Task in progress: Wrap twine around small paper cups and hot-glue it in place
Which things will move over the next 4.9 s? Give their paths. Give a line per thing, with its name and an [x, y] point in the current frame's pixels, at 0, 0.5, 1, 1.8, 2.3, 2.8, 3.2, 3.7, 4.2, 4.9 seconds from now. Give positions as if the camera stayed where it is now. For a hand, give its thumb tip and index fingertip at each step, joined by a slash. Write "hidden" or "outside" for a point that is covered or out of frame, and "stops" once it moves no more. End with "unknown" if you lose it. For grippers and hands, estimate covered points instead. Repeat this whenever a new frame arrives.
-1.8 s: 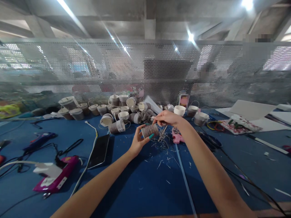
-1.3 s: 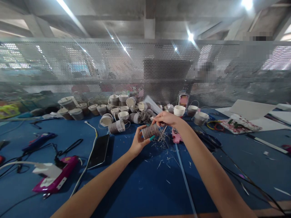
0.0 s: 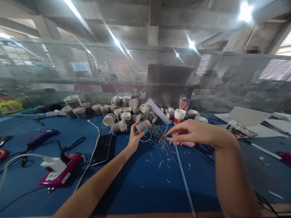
twine-wrapped paper cup: [144, 127] [146, 132] stops
pink hot glue gun: [179, 143] [175, 137] [177, 131] [174, 133] [174, 134] [174, 133] [173, 133] [173, 134] [178, 130] [175, 137]
left hand: [145, 132]/[139, 123] [142, 137]/[142, 126] [144, 137]/[143, 125] stops
right hand: [175, 141]/[168, 136] [180, 142]/[178, 136] [175, 133]/[173, 138] [171, 137]/[172, 143] [171, 137]/[172, 143] [170, 137]/[173, 144] [170, 137]/[174, 144] [169, 138]/[173, 143] [176, 133]/[174, 137] [175, 138]/[171, 129]

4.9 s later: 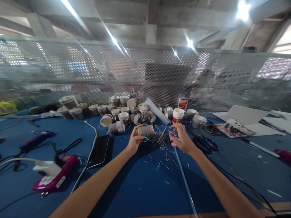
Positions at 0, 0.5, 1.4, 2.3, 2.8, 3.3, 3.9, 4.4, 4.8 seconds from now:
twine-wrapped paper cup: [146, 131] [148, 133] [142, 128] [151, 131] [152, 132] [149, 129] [147, 129] [151, 131] [154, 133]
strand of gray-brown twine: [158, 137] [160, 141] [156, 120] [156, 121] [155, 121] [159, 118] [162, 117] [156, 119] [156, 119]
left hand: [143, 138]/[142, 126] [144, 140]/[144, 128] [141, 135]/[138, 125] [151, 139]/[148, 127] [152, 141]/[149, 128] [148, 135]/[144, 125] [146, 132]/[143, 126] [152, 137]/[148, 127] [154, 140]/[150, 128]
right hand: [173, 138]/[170, 128] [163, 140]/[165, 144] [157, 118]/[162, 124] [154, 116]/[156, 123] [153, 117]/[154, 123] [157, 115]/[160, 121] [161, 113]/[163, 120] [154, 115]/[156, 123] [154, 115]/[156, 122]

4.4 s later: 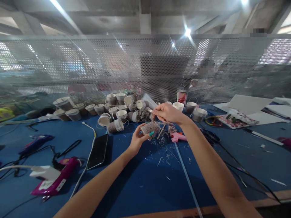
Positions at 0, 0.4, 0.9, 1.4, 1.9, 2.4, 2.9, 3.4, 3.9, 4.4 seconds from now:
twine-wrapped paper cup: [150, 128] [152, 130] [153, 132] [154, 133] [154, 134] [157, 136] [144, 126] [149, 128] [154, 131] [155, 133]
strand of gray-brown twine: [153, 116] [153, 116] [152, 117] [152, 117] [152, 117] [152, 117] [163, 112] [157, 117] stops
left hand: [151, 135]/[146, 124] [153, 138]/[149, 126] [153, 140]/[150, 126] [154, 142]/[151, 127] [153, 144]/[151, 129] [155, 146]/[153, 131] [144, 132]/[140, 123] [149, 133]/[144, 125] [154, 139]/[150, 127] [155, 142]/[151, 128]
right hand: [150, 112]/[154, 120] [151, 112]/[154, 119] [151, 112]/[153, 119] [150, 112]/[153, 119] [150, 112]/[152, 119] [150, 111]/[153, 118] [166, 107]/[169, 114] [154, 114]/[158, 121] [153, 112]/[156, 119] [153, 111]/[155, 119]

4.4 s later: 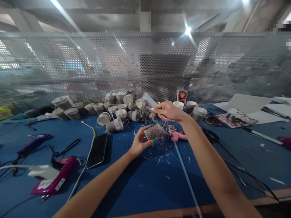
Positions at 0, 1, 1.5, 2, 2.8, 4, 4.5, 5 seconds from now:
twine-wrapped paper cup: [154, 132] [153, 132] [147, 139] [147, 142] hidden [147, 141] stops
dark-handled scissors: [211, 136] [211, 136] [211, 136] [211, 136] [204, 136] [189, 124] [177, 136] [169, 140]
strand of gray-brown twine: [154, 116] [151, 116] [152, 114] [151, 114] hidden [156, 126] stops
left hand: [155, 141]/[151, 127] [153, 143]/[150, 128] [141, 140]/[147, 129] [156, 130]/[149, 133] unknown
right hand: [152, 110]/[155, 118] [149, 110]/[153, 117] [152, 109]/[156, 107] [155, 108]/[152, 104] [197, 131]/[203, 125] [188, 127]/[188, 124] [179, 138]/[178, 137] [172, 142]/[170, 135]

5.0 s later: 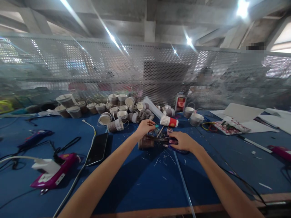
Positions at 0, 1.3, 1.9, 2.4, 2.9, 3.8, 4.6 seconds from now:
dark-handled scissors: [167, 141] [167, 140] [167, 141] [167, 142] [166, 142] [172, 136] [197, 137]
strand of gray-brown twine: [155, 129] [155, 129] [155, 129] [156, 130] [155, 129] [149, 121] hidden
left hand: [155, 128]/[155, 125] [156, 126]/[155, 125] [156, 127]/[156, 125] [156, 128]/[156, 126] [156, 127]/[155, 125] [151, 120]/[149, 119] unknown
right hand: [170, 145]/[168, 138] [170, 144]/[168, 138] [169, 145]/[170, 142] [167, 147]/[171, 143] [167, 146]/[173, 145] [173, 139]/[178, 141] [193, 132]/[198, 133]

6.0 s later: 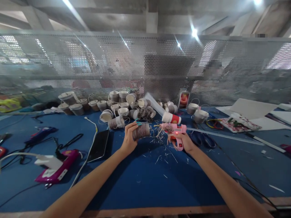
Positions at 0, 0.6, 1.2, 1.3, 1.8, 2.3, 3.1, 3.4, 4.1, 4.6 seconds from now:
twine-wrapped paper cup: [141, 131] [142, 132] [142, 132] [142, 132] [142, 132] [143, 132] [144, 134] [144, 134] [144, 134] [147, 133]
pink hot glue gun: [175, 131] [172, 133] [172, 133] [172, 133] [174, 132] [174, 135] [170, 140] stops
left hand: [138, 134]/[138, 127] [140, 135]/[139, 128] [140, 136]/[139, 128] [140, 136]/[139, 128] [139, 135]/[139, 127] [143, 137]/[140, 127] [145, 141]/[142, 128] stops
right hand: [172, 135]/[171, 138] [171, 137]/[167, 141] [170, 137]/[170, 142] [170, 138]/[170, 142] [172, 136]/[170, 140] [176, 138]/[176, 126] [167, 138]/[164, 139] [169, 135]/[164, 138] [170, 132]/[164, 136] [177, 125]/[176, 128]

